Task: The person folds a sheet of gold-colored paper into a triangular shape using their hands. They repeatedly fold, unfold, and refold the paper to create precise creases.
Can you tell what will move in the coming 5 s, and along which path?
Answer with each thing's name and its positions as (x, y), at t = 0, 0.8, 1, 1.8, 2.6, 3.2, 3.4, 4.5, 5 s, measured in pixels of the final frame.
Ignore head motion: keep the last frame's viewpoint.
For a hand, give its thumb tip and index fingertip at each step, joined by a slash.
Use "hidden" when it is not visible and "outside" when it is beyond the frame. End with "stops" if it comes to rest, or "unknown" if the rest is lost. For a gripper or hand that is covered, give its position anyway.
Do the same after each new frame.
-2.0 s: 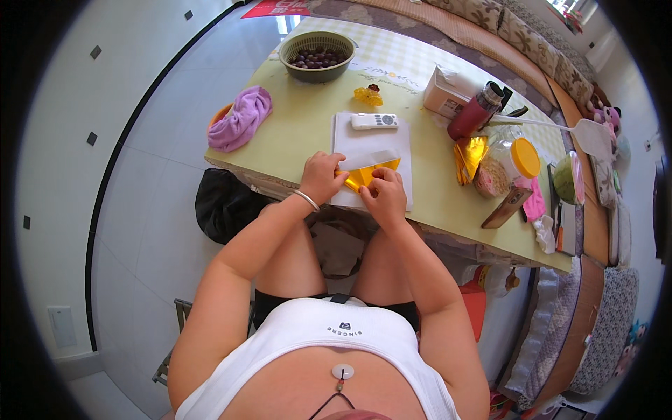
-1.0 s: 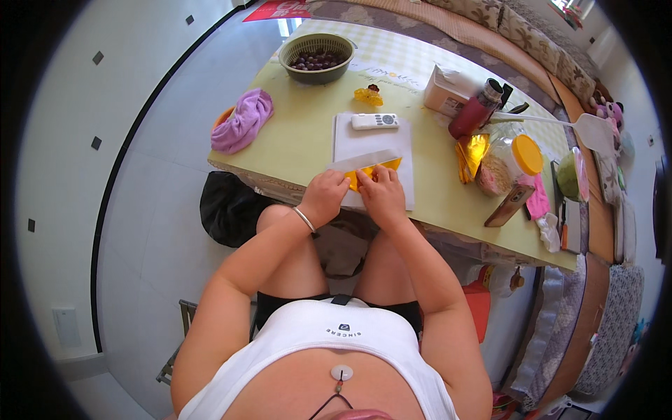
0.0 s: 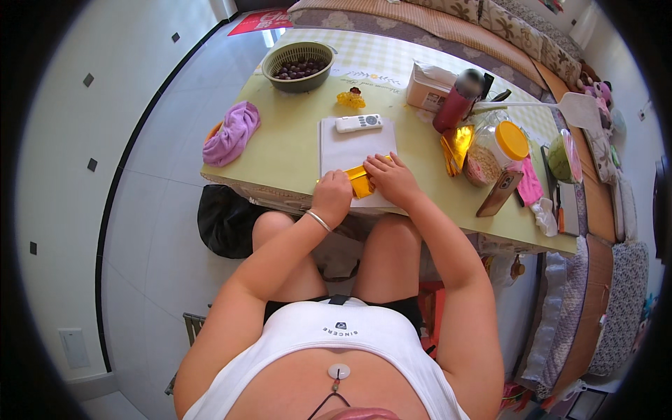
gold foil paper folded into a trapezoid: (359, 181) (357, 182) (357, 182) (354, 196) (344, 173) (347, 178) (350, 181) (360, 187) (366, 187)
left hand: (344, 186)/(344, 176) (350, 224)/(357, 187) (346, 229)/(359, 190) (327, 198)/(331, 185) (308, 173)/(308, 171) (313, 182)/(315, 174) (317, 185)/(317, 189) (332, 184)/(333, 181) (341, 190)/(348, 178)
right hand: (373, 179)/(366, 164) (373, 192)/(379, 162) (372, 196)/(378, 164) (383, 195)/(381, 184) (379, 182)/(377, 175) (382, 183)/(380, 183) (383, 183)/(382, 184) (389, 180)/(389, 172) (399, 181)/(394, 174)

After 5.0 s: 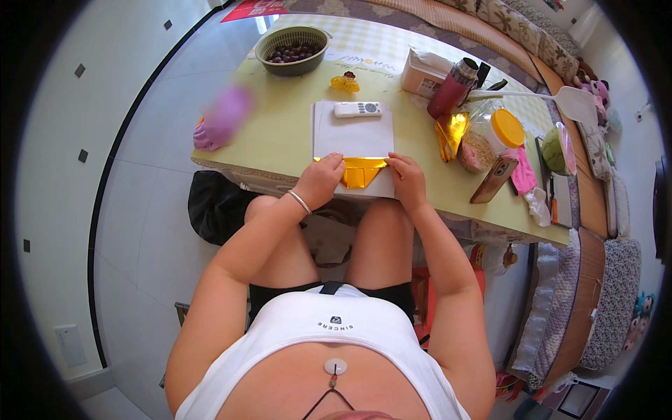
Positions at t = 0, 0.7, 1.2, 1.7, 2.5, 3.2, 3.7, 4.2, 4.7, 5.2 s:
gold foil paper folded into a trapezoid: (360, 171) (357, 171) (356, 172) (356, 173) (356, 174) (369, 168) (448, 126) (423, 130) (455, 118) (450, 126)
left hand: (334, 174)/(342, 162) (345, 210)/(348, 165) (344, 202)/(348, 161) (348, 178)/(342, 155) (329, 175)/(334, 164) (341, 164)/(346, 156) (331, 154)/(334, 149) (324, 139)/(327, 135) stops
right hand: (393, 165)/(388, 158) (367, 199)/(368, 165) (367, 198)/(367, 162) (368, 178)/(374, 154) (373, 187)/(375, 158) (390, 177)/(389, 166) (465, 155)/(465, 149) (455, 145)/(456, 140) (480, 97)/(479, 97) (475, 104)/(476, 106)

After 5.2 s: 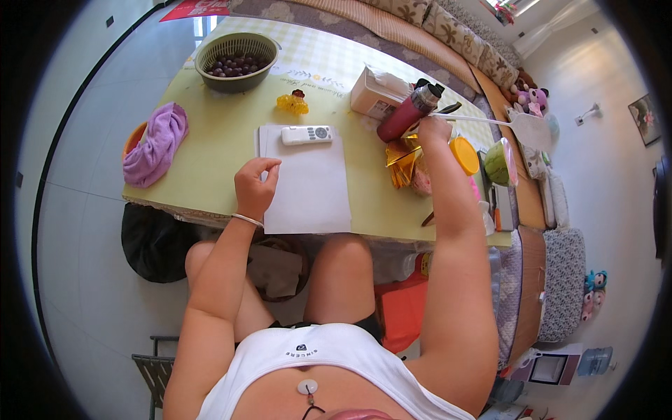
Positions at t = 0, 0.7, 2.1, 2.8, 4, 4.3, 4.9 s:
rectangular gold foil sheet: hidden hidden (309, 200) (305, 171) stops
left hand: (274, 166)/(277, 162) (272, 170)/(274, 166) (280, 192)/(281, 186) (271, 172)/(261, 177) (276, 178)/(280, 170) (282, 181)/(282, 171) (282, 183)/(280, 172)
right hand: (425, 125)/(426, 126) (391, 165)/(393, 154) (346, 203)/(345, 200) (340, 184)/(346, 191) (338, 184)/(346, 179) (316, 194)/(315, 173) (299, 208)/(300, 184)

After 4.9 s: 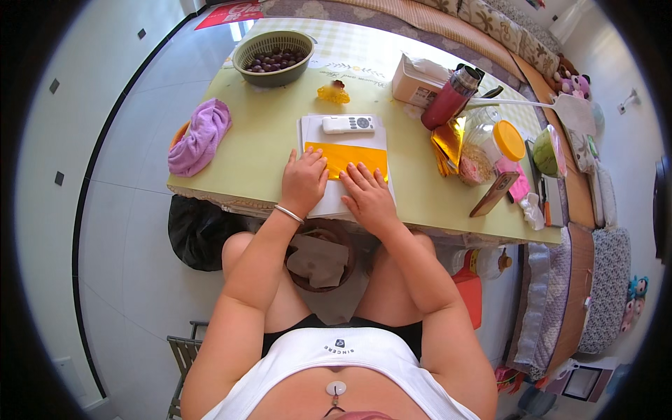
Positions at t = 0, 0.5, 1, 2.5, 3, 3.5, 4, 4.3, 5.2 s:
left hand: (326, 171)/(324, 161) (352, 198)/(350, 169) (331, 206)/(323, 167) (310, 151)/(307, 155) (311, 164)/(299, 165) (310, 171)/(302, 167) (321, 174)/(342, 170) (297, 169)/(313, 154) (326, 193)/(310, 165)
right hand: (343, 197)/(344, 173) (344, 197)/(344, 174) (358, 207)/(366, 175) (383, 160)/(382, 167) (379, 172)/(381, 177) (379, 175)/(382, 178) (352, 190)/(354, 165) (340, 199)/(347, 171) (373, 188)/(374, 182)

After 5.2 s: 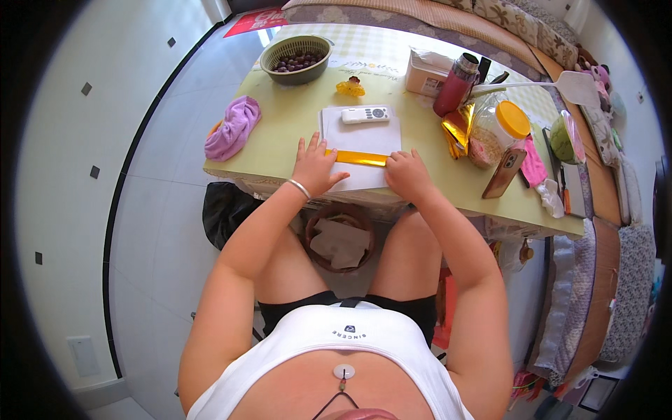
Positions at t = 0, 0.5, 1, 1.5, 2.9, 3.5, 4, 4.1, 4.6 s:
rectangular gold foil sheet: (360, 159) (356, 153) (368, 157) (368, 155) (359, 145) (340, 140) (360, 142) (360, 142) (362, 162)
white paper sheet: (361, 146) (361, 146) (361, 146) (361, 146) (362, 136) (374, 154) (363, 154) (360, 153) (360, 147)
left hand: (345, 176)/(331, 151) (369, 163)/(367, 160) (360, 166)/(356, 163) (365, 165)/(360, 165) (347, 143)/(344, 148) (325, 134)/(344, 138) (366, 197)/(364, 165) (355, 199)/(356, 171) (336, 175)/(335, 173)
right hand: (389, 171)/(390, 166) (389, 164)/(388, 163) (387, 162)/(387, 161) (382, 158)/(384, 158) (398, 150)/(397, 153) (394, 163)/(405, 128) (384, 182)/(382, 174) (379, 182)/(376, 173) (384, 172)/(385, 169)

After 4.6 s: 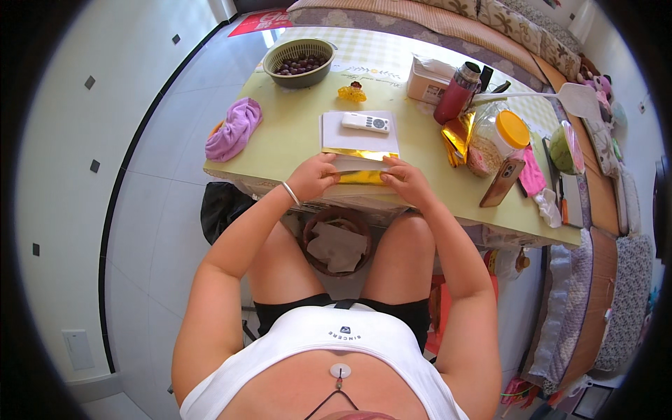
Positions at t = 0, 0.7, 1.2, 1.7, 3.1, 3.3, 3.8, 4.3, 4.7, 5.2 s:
rectangular gold foil sheet: (360, 168) (357, 160) (354, 157) (354, 156) (355, 156) (356, 157) (353, 155) (356, 155) (353, 162) (351, 156)
left hand: (334, 180)/(333, 178) (337, 159)/(334, 146) (361, 194)/(353, 162) (361, 193)/(352, 160) (358, 200)/(357, 160) (357, 195)/(347, 155) (336, 170)/(319, 140) (345, 196)/(339, 162) (356, 192)/(354, 180) (361, 185)/(355, 182)
right hand: (382, 178)/(383, 176) (381, 161)/(387, 163) (381, 158)/(390, 163) (384, 157)/(392, 160) (349, 192)/(371, 160) (361, 194)/(379, 163) (359, 192)/(379, 162) (373, 183)/(380, 167) (376, 193)/(375, 189) (374, 183)/(379, 181)

